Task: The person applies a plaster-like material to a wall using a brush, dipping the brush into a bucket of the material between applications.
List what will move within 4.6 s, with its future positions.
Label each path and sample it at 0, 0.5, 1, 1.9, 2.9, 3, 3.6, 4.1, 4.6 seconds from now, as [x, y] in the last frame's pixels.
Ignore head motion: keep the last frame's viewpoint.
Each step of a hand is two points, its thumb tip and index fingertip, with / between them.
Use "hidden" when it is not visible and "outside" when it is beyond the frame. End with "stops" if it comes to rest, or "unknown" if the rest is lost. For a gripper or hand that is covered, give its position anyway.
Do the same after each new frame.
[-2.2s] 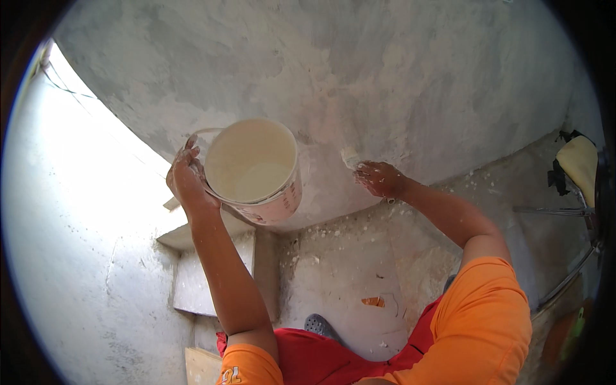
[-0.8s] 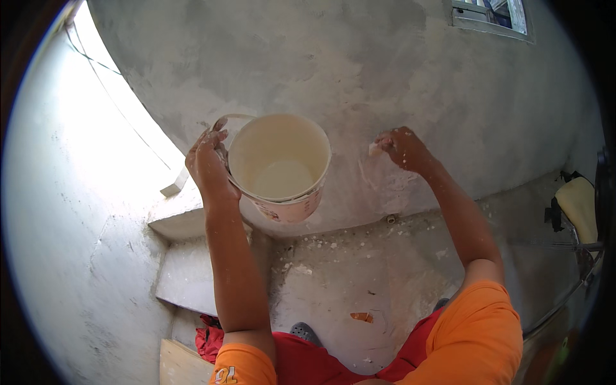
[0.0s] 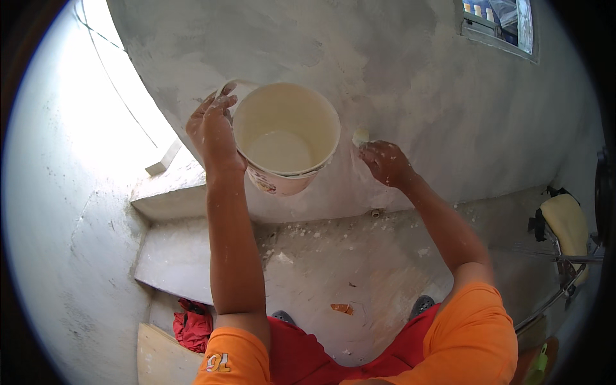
white plastic bucket: [286, 138] [285, 118] [313, 104] [365, 109] [352, 121] [348, 124] [321, 115] [307, 113] [316, 121]
plaster-covered paintbrush: [365, 143] [391, 70] [359, 93] [349, 121] [344, 116] [348, 110] [391, 61] [421, 64] [412, 72]
left hand: [227, 99]/[232, 87] [232, 91]/[229, 73] [248, 85]/[237, 58] [298, 118]/[281, 65] [293, 97]/[287, 67] [280, 95]/[279, 66] [249, 88]/[253, 71] [235, 89]/[239, 72] [253, 86]/[258, 72]
right hand: [367, 155]/[365, 147] [436, 57]/[426, 55] [373, 89]/[370, 80] [351, 134]/[347, 121] [341, 123]/[338, 111] [345, 118]/[343, 102] [441, 72]/[437, 66] [433, 72]/[436, 64] [419, 82]/[420, 72]

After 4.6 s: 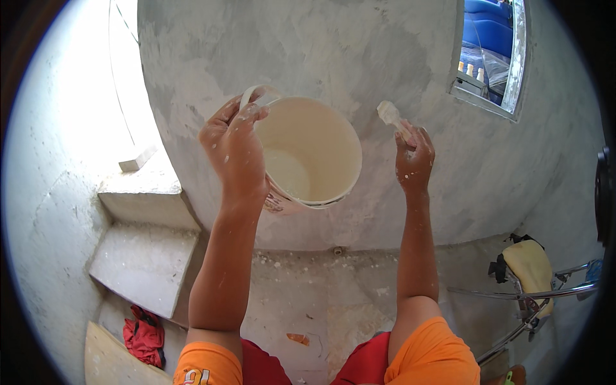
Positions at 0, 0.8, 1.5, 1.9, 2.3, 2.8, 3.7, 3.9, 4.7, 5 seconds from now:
white plastic bucket: [305, 156] [293, 158] [297, 162] [298, 162] [292, 162] [279, 163] [273, 169] [256, 160] [271, 160] [275, 161]
plaster-covered paintbrush: [397, 122] [375, 125] [369, 135] [365, 160] [391, 114] [413, 115] [315, 179] [368, 143] [378, 139] [362, 154]
left hand: [255, 110]/[262, 97] [253, 108]/[261, 103] [260, 110]/[266, 102] [256, 109]/[262, 101] [246, 109]/[252, 98] [226, 112]/[234, 99] [229, 111]/[233, 95] [206, 108]/[210, 94] [219, 110]/[224, 99] [221, 108]/[228, 99]
right hand: [401, 132]/[404, 123] [381, 142]/[382, 135] [374, 139]/[375, 134] [360, 155]/[359, 150] [385, 128]/[386, 121] [403, 123]/[403, 116] [322, 179]/[316, 176] [371, 148]/[369, 143] [382, 147]/[382, 142] [359, 168]/[358, 161]

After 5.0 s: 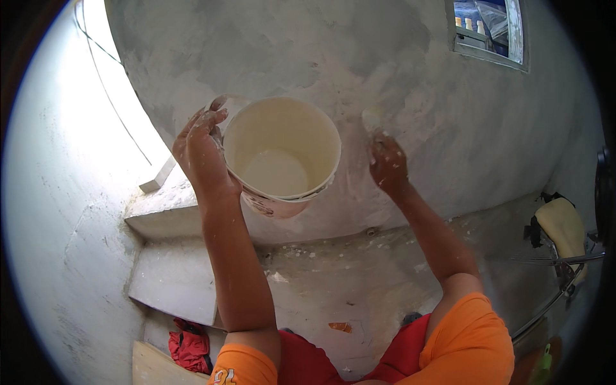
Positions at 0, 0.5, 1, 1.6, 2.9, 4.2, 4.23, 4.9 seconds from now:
white plastic bucket: [282, 156] [243, 160] [254, 154] [248, 155] [241, 156] [213, 161] [214, 161] [240, 154]
plaster-covered paintbrush: [375, 131] [393, 97] [320, 171] [387, 105] [404, 79] [327, 76] [316, 81] [385, 77]
left hand: [215, 116]/[221, 105] [181, 125]/[186, 116] [191, 125]/[190, 111] [190, 128]/[187, 114] [169, 135]/[171, 115] [167, 139]/[165, 129] [169, 138]/[165, 129] [185, 135]/[183, 121]
right hand: [375, 146]/[372, 139] [401, 101]/[399, 97] [329, 180]/[324, 174] [380, 116]/[381, 104] [412, 77]/[409, 77] [335, 73]/[340, 71] [311, 83]/[314, 81] [377, 92]/[381, 88]

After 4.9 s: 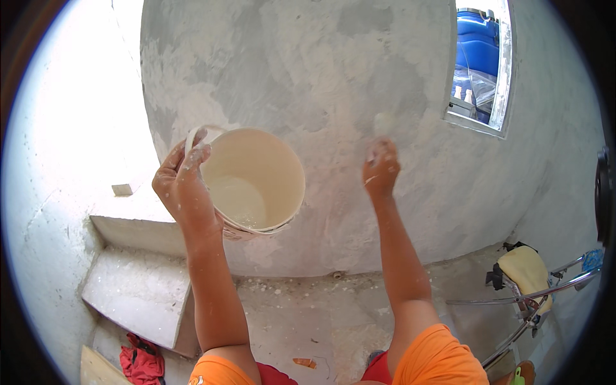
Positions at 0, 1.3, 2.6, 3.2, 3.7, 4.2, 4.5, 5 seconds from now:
white plastic bucket: [252, 183] [282, 186] [281, 183] [289, 188] [310, 181] [354, 173] [367, 178] [351, 174]
plaster-covered paintbrush: [381, 135] [380, 146] [406, 133] [391, 141] [361, 152] [407, 143] [426, 146] [405, 149]
left hand: [203, 149]/[201, 134] [218, 151]/[220, 131] [230, 146]/[229, 126] [243, 148]/[244, 132] [245, 164]/[238, 131] [282, 157]/[273, 126] [301, 148]/[284, 121] [300, 169]/[298, 123]
right hand: [372, 148]/[376, 144] [387, 150]/[387, 144] [412, 144]/[411, 142] [406, 138]/[402, 135] [375, 168]/[373, 146] [405, 148]/[403, 139] [424, 155]/[423, 145] [399, 155]/[405, 140]

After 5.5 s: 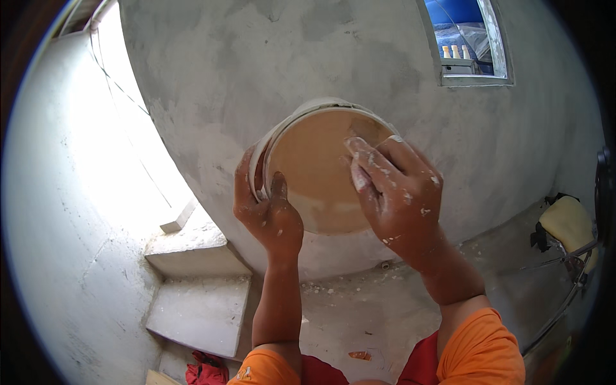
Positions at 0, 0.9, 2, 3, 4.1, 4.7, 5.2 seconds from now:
white plastic bucket: [332, 167] [364, 159] [349, 177] [348, 167] [357, 169] [386, 159] [372, 150]
plaster-covered paintbrush: [358, 152] [370, 166] [376, 130] [389, 112] [445, 73] [431, 97] [424, 110]
left hand: [279, 175]/[260, 147] [325, 184]/[314, 160] [310, 193]/[291, 154] [309, 170]/[289, 144] [323, 170]/[303, 148] [356, 166]/[329, 146] [341, 157]/[303, 135]
right hand: [356, 168]/[360, 148] [372, 168]/[369, 157] [403, 122]/[397, 121] [422, 122]/[405, 116] [434, 78]/[437, 73] [431, 102]/[432, 95] [426, 113]/[427, 107]

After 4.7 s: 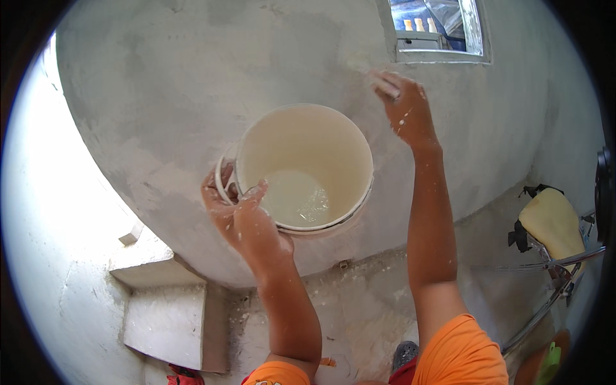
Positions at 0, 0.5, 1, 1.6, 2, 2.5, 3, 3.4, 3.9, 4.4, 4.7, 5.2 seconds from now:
white plastic bucket: [304, 170] [280, 162] [210, 165] [166, 190] [162, 194] [178, 201] [169, 200] [172, 202] [171, 206] [171, 200] [177, 200] [174, 204]
plaster-covered paintbrush: [374, 78] [366, 95] [351, 110] [317, 120] [345, 86] [306, 119] [308, 137] [308, 165] [374, 86] [281, 165] [360, 71] [337, 79]
left hand: [260, 185]/[226, 162] [229, 183]/[183, 159] [150, 186]/[115, 159] [125, 208]/[97, 187] [121, 212]/[96, 190] [133, 211]/[111, 182] [123, 212]/[104, 187] [123, 212]/[106, 184] [124, 215]/[103, 187] [128, 210]/[107, 185] [140, 205]/[121, 179] [151, 208]/[137, 179]
right hand: [374, 85]/[377, 75] [367, 99]/[371, 91] [352, 114]/[355, 104] [318, 126]/[324, 114] [338, 100]/[344, 90] [308, 133]/[313, 124] [315, 149]/[315, 138] [308, 182]/[305, 171] [366, 97]/[366, 89] [293, 163]/[292, 153] [342, 77]/[348, 73] [346, 68]/[345, 66]

